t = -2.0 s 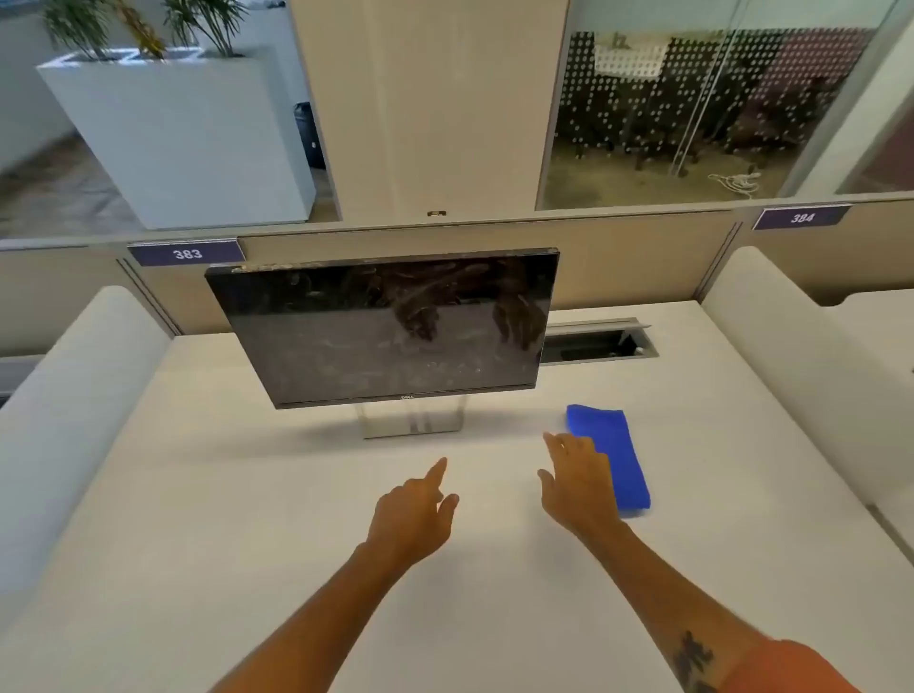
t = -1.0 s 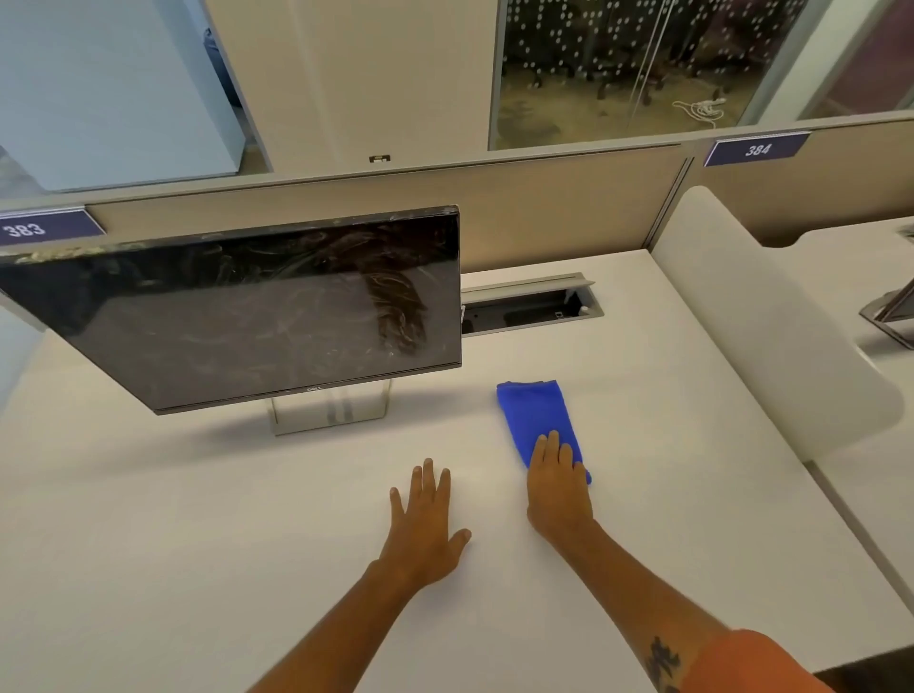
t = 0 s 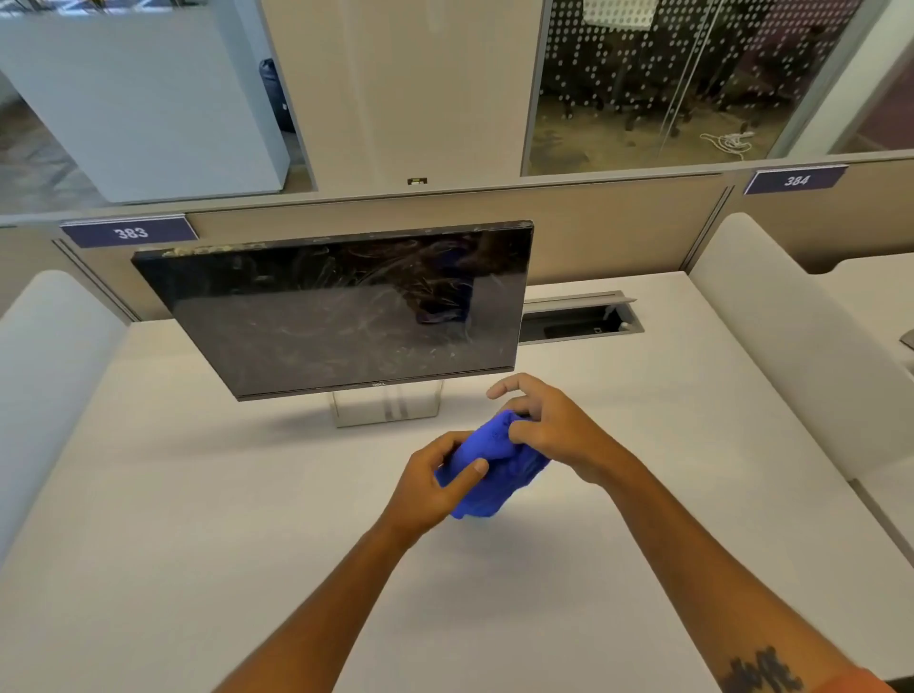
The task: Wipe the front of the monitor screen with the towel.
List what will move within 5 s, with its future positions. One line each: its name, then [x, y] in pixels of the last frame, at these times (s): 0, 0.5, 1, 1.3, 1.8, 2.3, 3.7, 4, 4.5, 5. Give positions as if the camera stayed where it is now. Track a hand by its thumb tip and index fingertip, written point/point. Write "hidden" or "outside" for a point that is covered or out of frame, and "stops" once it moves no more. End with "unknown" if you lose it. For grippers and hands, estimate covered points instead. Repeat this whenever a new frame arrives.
blue towel: [494, 464] [444, 450] [439, 439] [477, 408] [515, 355] [538, 321] [500, 295] [510, 374] [500, 307] [495, 293]
left hand: [486, 459]/[485, 436] [419, 402]/[442, 405] [426, 391]/[448, 419] [318, 374]/[310, 363] [163, 331]/[110, 254] [164, 317]/[145, 240] [170, 340]/[157, 242] stops
right hand: [511, 429]/[490, 398] [461, 413]/[449, 394] [434, 407]/[433, 392] [477, 381]/[473, 377] [514, 331]/[509, 334] [528, 310]/[535, 311] [509, 303]/[477, 280] [520, 391]/[472, 379] [498, 315]/[465, 305] [494, 296]/[464, 284]

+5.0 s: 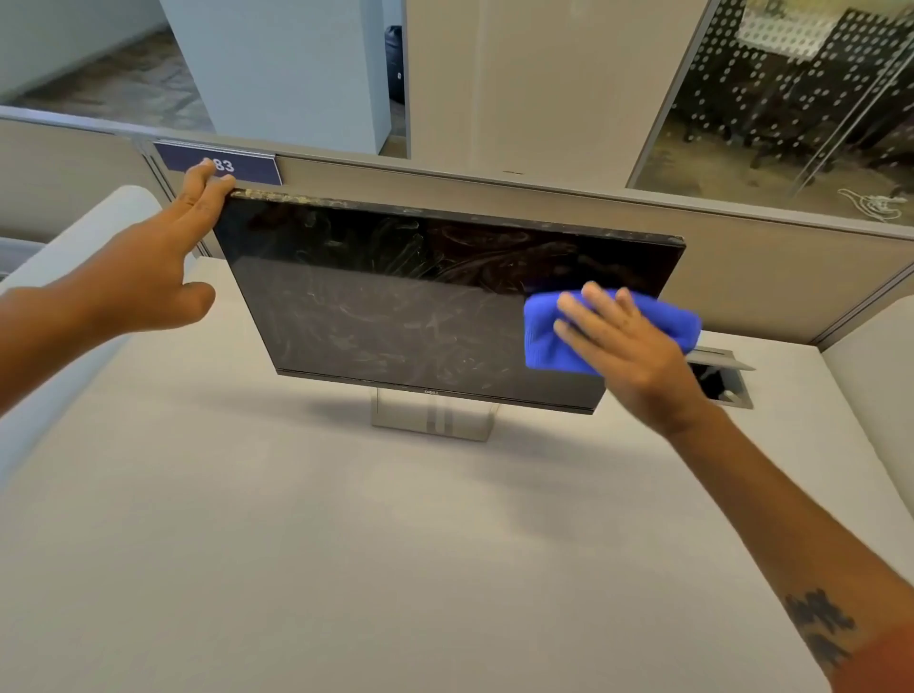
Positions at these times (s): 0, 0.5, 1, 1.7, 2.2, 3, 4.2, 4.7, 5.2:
blue towel: [608, 330] [554, 405] [583, 271] [553, 307] [505, 391] [483, 335] [447, 390] [439, 256] [419, 381]
right hand: [602, 332]/[570, 308] [547, 417]/[506, 393] [574, 273]/[540, 241] [542, 309]/[505, 282] [499, 402]/[455, 378] [481, 340]/[440, 313] [443, 410]/[391, 390] [444, 263]/[396, 230] [414, 390]/[365, 373]

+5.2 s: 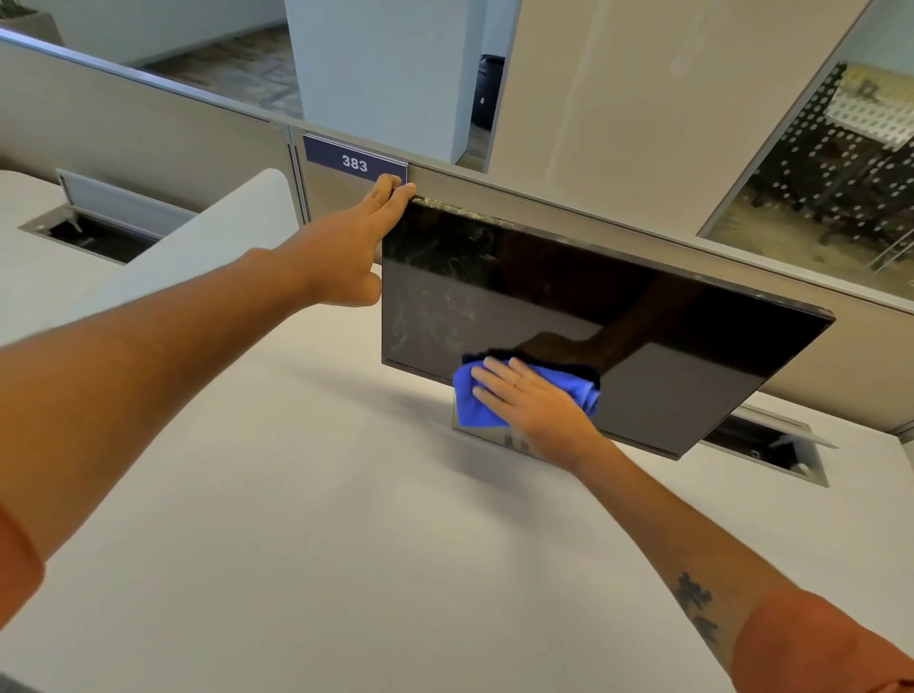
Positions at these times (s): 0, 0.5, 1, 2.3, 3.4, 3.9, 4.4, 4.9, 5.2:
blue towel: [524, 396] [514, 326] [511, 308] [457, 288] [486, 259] [429, 293] [434, 339] [469, 394] [572, 432]
left hand: [374, 286]/[414, 188] [372, 282]/[414, 187] [368, 276]/[412, 186] [365, 272]/[411, 184] [332, 228]/[407, 182] [345, 235]/[408, 185] [346, 238]/[407, 184] [343, 236]/[409, 185] [340, 230]/[410, 185]
right hand: [516, 403]/[475, 379] [512, 335]/[474, 302] [509, 312]/[472, 283] [445, 295]/[412, 258] [485, 255]/[454, 224] [413, 298]/[381, 259] [423, 352]/[389, 317] [462, 404]/[424, 372] [578, 449]/[530, 408]

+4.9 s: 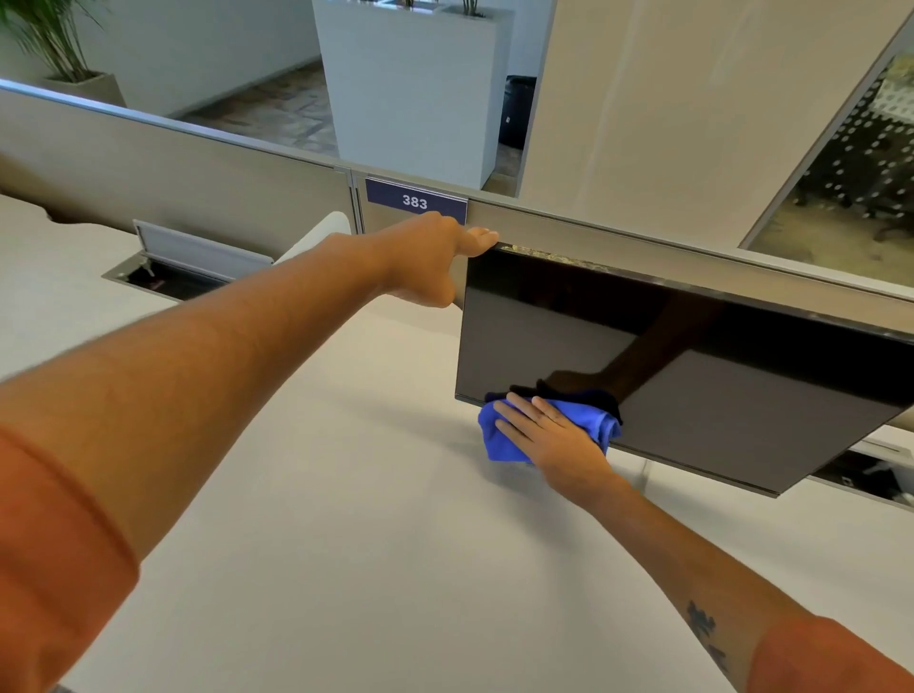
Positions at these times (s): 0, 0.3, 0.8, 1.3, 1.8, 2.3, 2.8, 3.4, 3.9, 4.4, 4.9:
blue towel: [547, 430] [657, 467] [566, 395] [535, 282] [532, 284] [620, 303] [869, 366] outside [799, 581] [844, 585] [854, 466]
left hand: [434, 286]/[496, 232] [431, 281]/[497, 232] [431, 285]/[498, 231] [447, 287]/[472, 207] [432, 282]/[491, 213] [433, 274]/[499, 232] [439, 272]/[490, 232] stops
right hand: [539, 440]/[500, 408] [663, 484]/[610, 442] [554, 395]/[521, 371] [521, 282]/[489, 250] [509, 273]/[498, 250] [621, 298]/[576, 272] [880, 353]/[815, 321] outside [805, 557]/[804, 546] [876, 581]/[865, 578] [855, 464]/[874, 459]

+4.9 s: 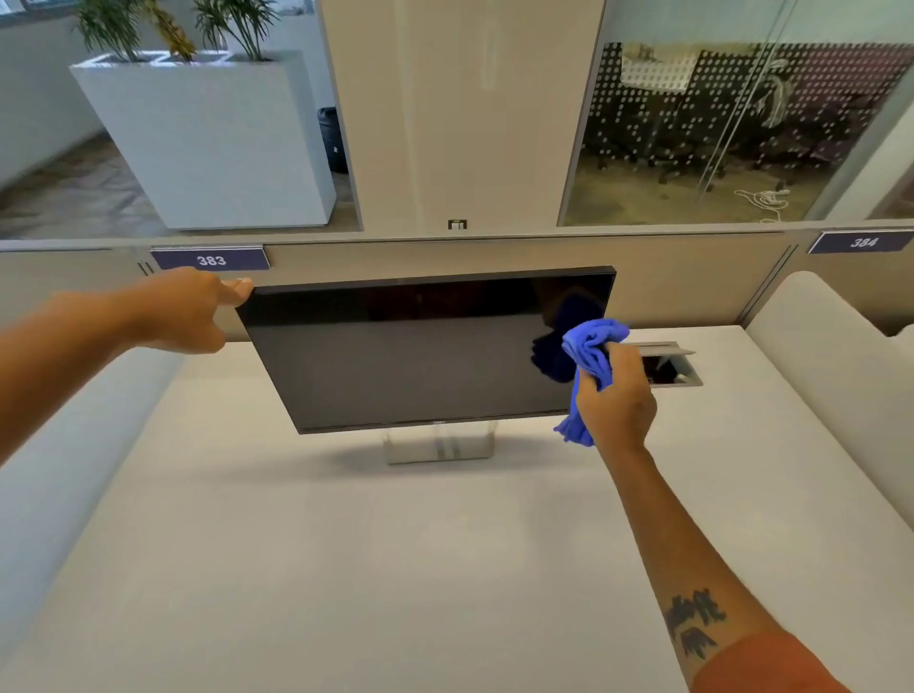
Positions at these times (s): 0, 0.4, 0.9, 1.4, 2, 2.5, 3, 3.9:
blue towel: [588, 372] [563, 431] [555, 426] [530, 424] [441, 431] [463, 427] [359, 440] [359, 439]
left hand: [201, 330]/[247, 280] [203, 328]/[250, 281] [202, 310]/[249, 279] [224, 301]/[251, 287] [223, 305]/[242, 297] [221, 306]/[236, 300] [221, 314]/[235, 311] [228, 310]/[234, 311]
right hand: [590, 370]/[596, 362] [577, 443]/[576, 423] [565, 439]/[570, 416] [539, 439]/[543, 412] [452, 445]/[446, 432] [480, 442]/[468, 423] [369, 453]/[362, 432] [366, 455]/[365, 428]

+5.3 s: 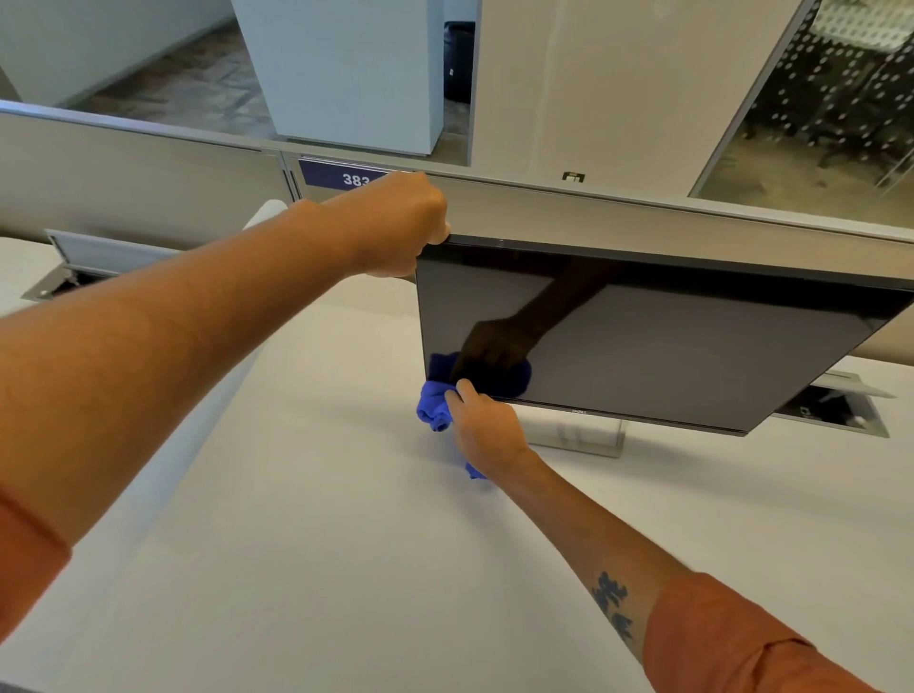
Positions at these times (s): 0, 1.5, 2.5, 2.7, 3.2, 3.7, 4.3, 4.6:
blue towel: [443, 413] [685, 496] [514, 457] [498, 462] [556, 468] [598, 484] [511, 464] [537, 470]
left hand: [408, 250]/[419, 246] [386, 246]/[425, 240] [390, 251]/[424, 247] [395, 250]/[422, 247] [398, 251]/[426, 245] [401, 248]/[430, 239] stops
right hand: [463, 419]/[456, 399] [702, 470]/[701, 467] [517, 450]/[521, 413] [500, 423]/[501, 395] [554, 468]/[544, 430] [584, 481]/[593, 434] [509, 428]/[500, 407] [536, 461]/[525, 430]

